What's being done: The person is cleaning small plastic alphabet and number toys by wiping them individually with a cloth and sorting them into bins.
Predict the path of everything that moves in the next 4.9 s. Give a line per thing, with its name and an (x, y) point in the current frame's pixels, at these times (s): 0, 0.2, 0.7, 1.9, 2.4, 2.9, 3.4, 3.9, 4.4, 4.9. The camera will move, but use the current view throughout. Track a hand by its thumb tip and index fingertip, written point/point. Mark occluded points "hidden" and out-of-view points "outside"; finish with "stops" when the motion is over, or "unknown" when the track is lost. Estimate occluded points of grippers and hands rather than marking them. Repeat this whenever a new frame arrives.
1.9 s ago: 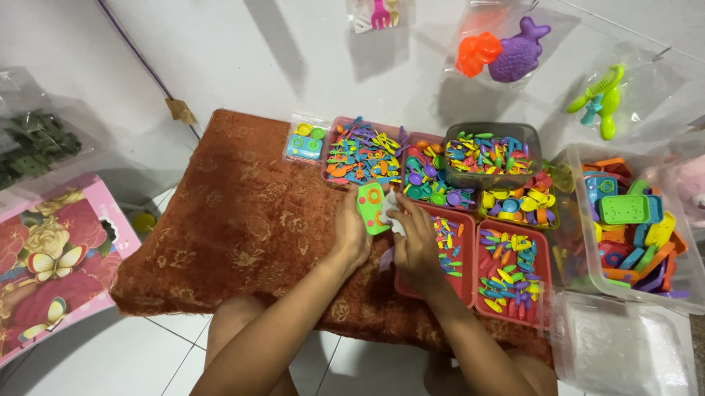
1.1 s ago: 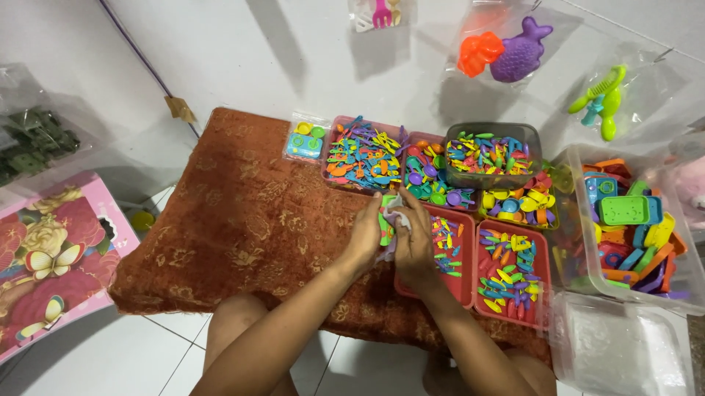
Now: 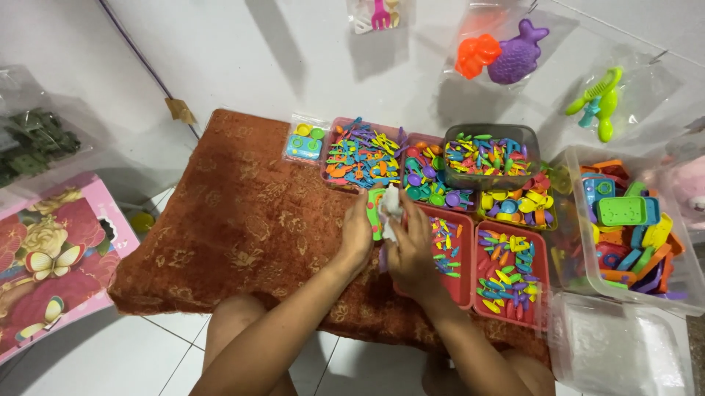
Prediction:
green plastic toy stove: (376, 212) (364, 207) (374, 207) (370, 208) (385, 222) (391, 224) (392, 231) (397, 196) (393, 203) (390, 209)
purple and white cloth: (390, 215) (379, 215) (394, 220) (385, 207) (395, 206) (402, 208) (401, 220) (396, 243) (407, 209) (402, 202)
left hand: (365, 184)/(386, 187) (357, 175)/(374, 187) (357, 180)/(377, 184) (360, 178)/(379, 186) (377, 194)/(391, 211) (380, 198)/(398, 219) (389, 192)/(406, 223) (387, 194)/(401, 191) (410, 209)/(411, 201) (403, 224)/(412, 221)
right hand: (389, 231)/(384, 220) (384, 237)/(367, 216) (403, 229)/(386, 212) (383, 238)/(373, 213) (400, 226)/(395, 194) (405, 221)/(397, 196) (402, 225)/(394, 200) (407, 219)/(393, 239) (414, 218)/(411, 190) (408, 223)/(400, 195)

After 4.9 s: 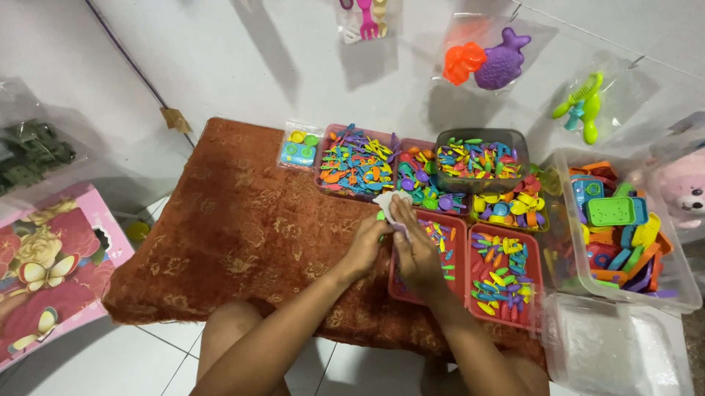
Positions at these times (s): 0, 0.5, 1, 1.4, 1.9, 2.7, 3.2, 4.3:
green plastic toy stove: (381, 217) (376, 227) (366, 218) (373, 229) (372, 225) (371, 218) (367, 218) (362, 212)
purple and white cloth: (392, 209) (390, 209) (383, 210) (380, 215) (372, 216) (385, 239) (383, 225) (383, 230)
left hand: (395, 231)/(404, 228) (374, 198)/(391, 197) (354, 203)/(372, 199) (355, 207)/(369, 210) (353, 186)/(371, 194) (350, 194)/(379, 191) (349, 196)/(375, 192) (338, 190)/(365, 187)
right hand: (398, 230)/(390, 202) (389, 233)/(385, 202) (384, 237)/(376, 211) (383, 232)/(373, 208) (373, 241)/(360, 218) (390, 229)/(385, 204) (384, 236)/(376, 209) (384, 237)/(380, 210)

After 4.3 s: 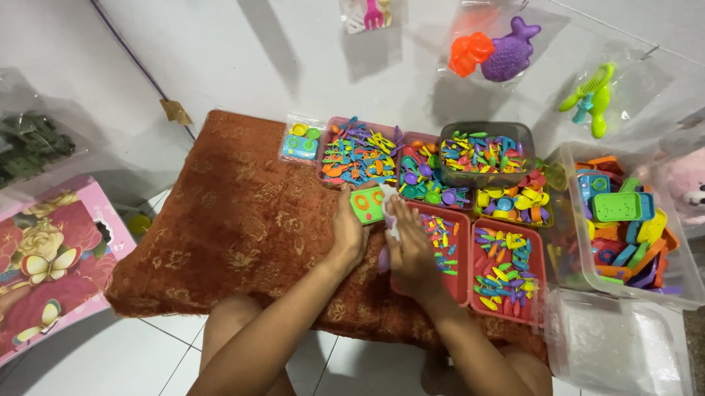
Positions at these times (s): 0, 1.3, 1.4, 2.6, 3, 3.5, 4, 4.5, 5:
green plastic toy stove: (368, 205) hidden hidden (390, 203) (386, 203) (388, 201) (400, 219) (401, 216) (394, 218)
purple and white cloth: (389, 223) (396, 222) (396, 230) (414, 229) (425, 221) (423, 227) (421, 217) (414, 220) (423, 234)
left hand: (344, 181)/(371, 178) (386, 194)/(395, 196) (387, 195)/(394, 186) (387, 187)/(387, 197) (384, 193)/(378, 194) (374, 185)/(386, 180) (400, 208)/(409, 202) (401, 214)/(408, 203) (391, 207)/(398, 187)
right hand: (390, 230)/(386, 203) (397, 227)/(390, 199) (400, 231)/(391, 209) (422, 213)/(431, 206) (428, 216)/(427, 211) (439, 226)/(420, 220) (414, 218)/(416, 209) (411, 218)/(405, 210) (425, 218)/(428, 205)

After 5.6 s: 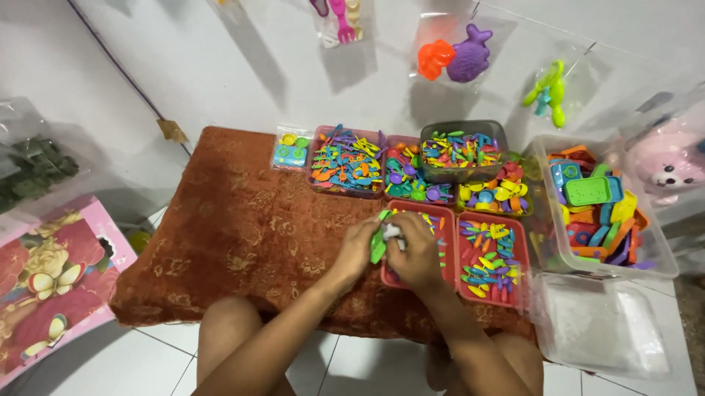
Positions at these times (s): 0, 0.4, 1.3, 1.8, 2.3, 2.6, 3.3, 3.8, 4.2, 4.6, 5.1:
left hand: (380, 219)/(394, 222) (366, 220)/(377, 220) (369, 216)/(382, 219) (360, 216)/(370, 221) (376, 216)/(387, 223) (372, 217)/(382, 224) (368, 217)/(380, 217) (370, 216)/(377, 200) (368, 216)/(377, 202) (375, 221)/(385, 210) (374, 221)/(385, 212)
right hand: (394, 237)/(385, 223) (384, 230)/(388, 220) (388, 238)/(388, 227) (378, 246)/(376, 234) (389, 227)/(383, 220) (390, 227)/(391, 216) (389, 236)/(387, 220) (382, 235)/(380, 225) (381, 238)/(378, 228) (386, 227)/(376, 222) (386, 236)/(381, 220)

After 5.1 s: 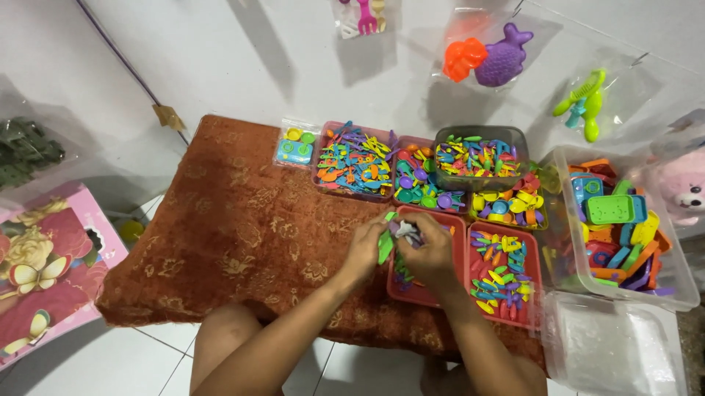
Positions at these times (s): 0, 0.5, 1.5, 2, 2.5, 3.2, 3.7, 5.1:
left hand: (387, 221)/(398, 212) (382, 221)/(391, 208) (387, 223)/(402, 225) (398, 219)/(408, 223) (385, 205)/(400, 233) (388, 214)/(398, 244) (391, 213)/(402, 250) (379, 213)/(396, 196)

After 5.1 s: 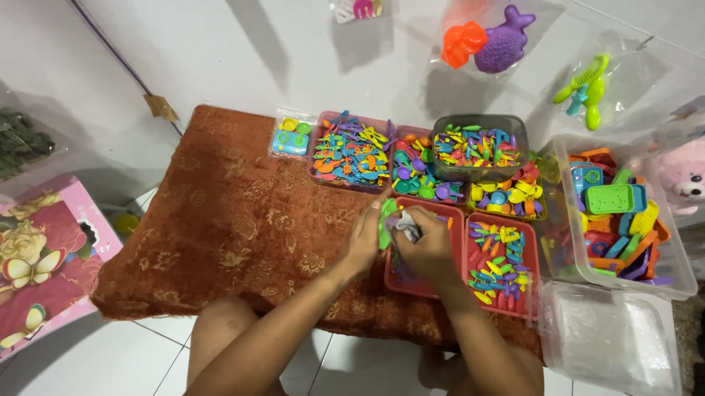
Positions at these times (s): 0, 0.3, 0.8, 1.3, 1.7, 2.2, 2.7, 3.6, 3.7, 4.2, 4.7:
green plastic toy stove: (386, 223) (385, 222) (384, 226) (388, 205) (392, 202) (385, 213) (383, 209) (378, 211) (378, 209) (379, 214) (381, 221)
purple and white cloth: (403, 227) (402, 227) (395, 232) (399, 234) (394, 253) (393, 232) (391, 234) (389, 234) (385, 235) (408, 230) (398, 231)
left hand: (376, 203)/(393, 185) (376, 204)/(395, 187) (374, 201)/(395, 196) (384, 212)/(392, 185) (390, 211)/(399, 176) (382, 215)/(393, 185) (378, 207)/(388, 182) (372, 204)/(383, 181) (373, 203)/(384, 180) (373, 206)/(383, 184) (386, 215)/(402, 191)
right hand: (394, 231)/(394, 221) (394, 231)/(391, 222) (387, 231)/(382, 225) (387, 237)/(387, 231) (393, 228)/(395, 227) (386, 236)/(383, 228) (385, 236)/(380, 228) (384, 229)/(378, 227) (378, 233)/(373, 232) (403, 231)/(401, 221) (389, 231)/(386, 225)

